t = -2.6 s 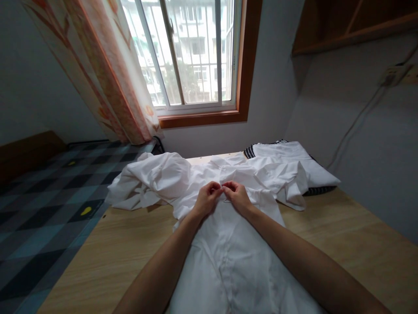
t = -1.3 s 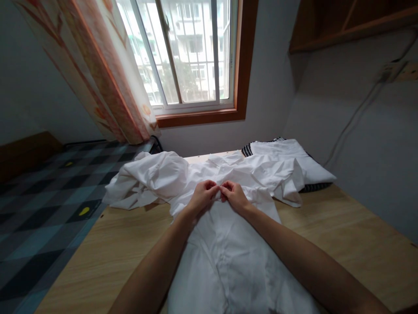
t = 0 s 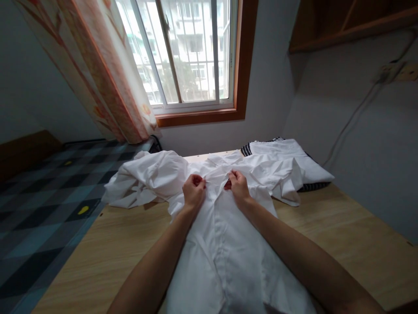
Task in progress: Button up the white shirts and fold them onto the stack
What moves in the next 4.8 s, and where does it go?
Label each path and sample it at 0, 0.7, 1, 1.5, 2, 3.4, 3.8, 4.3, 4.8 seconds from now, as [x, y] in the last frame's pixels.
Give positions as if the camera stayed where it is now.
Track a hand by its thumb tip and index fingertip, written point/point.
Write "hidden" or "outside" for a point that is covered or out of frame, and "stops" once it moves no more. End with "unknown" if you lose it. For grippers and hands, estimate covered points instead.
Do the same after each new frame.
white button-up shirt: [221, 218] [222, 218] [222, 220] [222, 221] [221, 221] [226, 214] [224, 209] stops
left hand: [206, 180]/[204, 181] [214, 192]/[214, 192] [215, 193]/[216, 194] [221, 195]/[218, 195] [220, 194]/[221, 196] [224, 195]/[222, 198] [218, 185]/[215, 188] stops
right hand: [227, 173]/[227, 176] [223, 179]/[223, 175] [220, 192]/[219, 192] [220, 193]/[220, 195] [222, 193]/[222, 195] [241, 165]/[244, 167] [228, 176]/[230, 173] [219, 185]/[221, 185] [221, 185]/[222, 186]

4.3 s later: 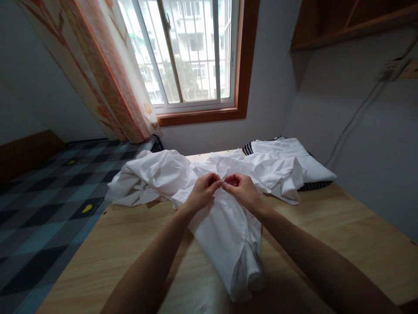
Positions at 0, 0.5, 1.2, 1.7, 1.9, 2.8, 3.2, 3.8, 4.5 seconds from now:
white button-up shirt: [226, 208] [226, 208] [225, 207] [226, 208] [224, 209] [228, 194] [232, 201] [257, 222] [249, 230]
left hand: [223, 182]/[219, 186] [222, 183]/[220, 186] [222, 183]/[220, 186] [221, 184]/[220, 187] [223, 184]/[223, 187] [173, 161]/[168, 163] [226, 213]/[220, 182] [231, 219]/[224, 216] [259, 248]/[256, 219]
right hand: [221, 184]/[223, 184] [222, 183]/[224, 184] [221, 185]/[223, 190] [223, 185]/[223, 189] [224, 184]/[224, 188] [267, 166]/[268, 175] [250, 203]/[248, 186] [307, 193]/[296, 193] [253, 218]/[258, 226]

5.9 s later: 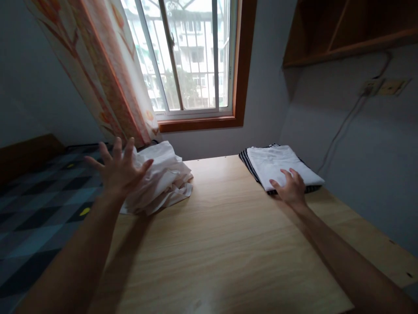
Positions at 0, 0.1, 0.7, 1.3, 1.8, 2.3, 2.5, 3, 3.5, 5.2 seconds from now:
white button-up shirt: [159, 174] [154, 174] [150, 171] stops
white button-up shirt: [280, 166] [278, 165] [284, 165] [264, 217] [258, 216] [244, 232] [242, 231] [245, 234] [237, 237] [241, 232]
left hand: [153, 165]/[136, 148] [170, 176]/[158, 164] [173, 174]/[159, 162] [236, 207]/[236, 209] [206, 246]/[198, 249] [221, 220]/[218, 213] [215, 214]/[212, 218] [225, 201]/[221, 198] [219, 208]/[218, 206] [191, 216]/[189, 209]
right hand: [271, 180]/[280, 171] [274, 179]/[286, 172] [287, 174]/[289, 178] [280, 207]/[279, 203] [272, 198]/[271, 188] [248, 179]/[243, 182] [246, 183]/[245, 179] [271, 239]/[270, 241] [236, 205]/[235, 207] [281, 189]/[282, 195]

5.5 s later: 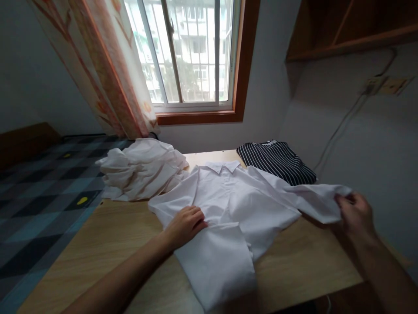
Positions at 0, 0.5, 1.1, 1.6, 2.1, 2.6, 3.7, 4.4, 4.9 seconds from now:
white button-up shirt: [225, 218] [223, 218] [234, 226] [230, 229] [232, 223] [231, 222] stops
left hand: [207, 222]/[201, 226] [212, 245]/[202, 244] [192, 199]/[184, 178] [207, 243]/[200, 242] [218, 239]/[214, 230] [214, 172]/[217, 173] [221, 170]/[219, 172] [221, 171]/[220, 173] [221, 172]/[222, 171]
right hand: [336, 192]/[344, 192] [237, 188]/[236, 182] [313, 237]/[292, 234] [276, 182]/[271, 179] [250, 163]/[247, 160] [227, 171]/[224, 171] [223, 170]/[220, 171] stops

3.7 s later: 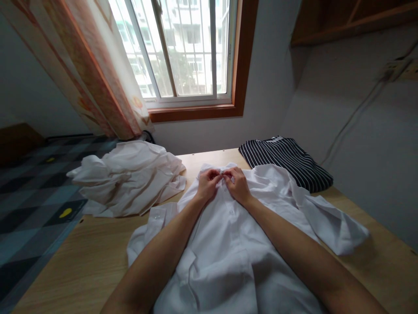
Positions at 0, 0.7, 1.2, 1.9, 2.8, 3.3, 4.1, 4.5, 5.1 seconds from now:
left hand: [224, 175]/[221, 177] [223, 176]/[222, 178] [224, 177]/[224, 176] [222, 178]/[222, 178] [222, 184]/[221, 185] [226, 186]/[225, 187] [213, 184]/[216, 184] [229, 222]/[223, 199] [217, 209]/[213, 190]
right hand: [225, 175]/[222, 175] [225, 176]/[225, 177] [225, 174]/[223, 176] [237, 166]/[237, 169] [226, 185]/[225, 185] [227, 184]/[226, 186] [234, 179]/[232, 179] [228, 168]/[225, 168] [246, 227]/[243, 206]

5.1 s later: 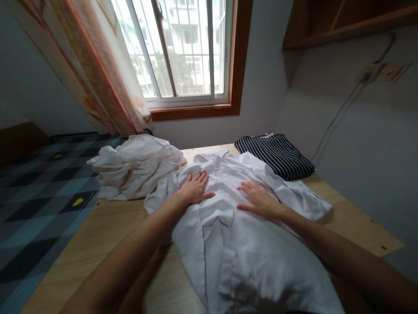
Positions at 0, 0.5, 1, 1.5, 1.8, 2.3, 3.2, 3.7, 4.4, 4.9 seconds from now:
white button-up shirt: [232, 216] [230, 216] [224, 216] [221, 215] [221, 215] [221, 214] [219, 215] [223, 216] [230, 208] [231, 209]
left hand: [214, 194]/[211, 178] [203, 245]/[199, 248] [191, 243]/[181, 251] [214, 178]/[217, 181] [216, 180]/[217, 184] [218, 179]/[216, 183] [205, 172]/[207, 172] [206, 174]/[207, 177] [214, 185]/[210, 180] [215, 181]/[217, 179]
right hand: [238, 207]/[236, 190] [250, 218]/[245, 198] [246, 196]/[247, 195] [218, 181]/[218, 182] [218, 183]/[220, 185] [221, 178]/[221, 179] [227, 171]/[226, 173] [258, 174]/[257, 168] [245, 159]/[243, 152] [227, 178]/[223, 168]

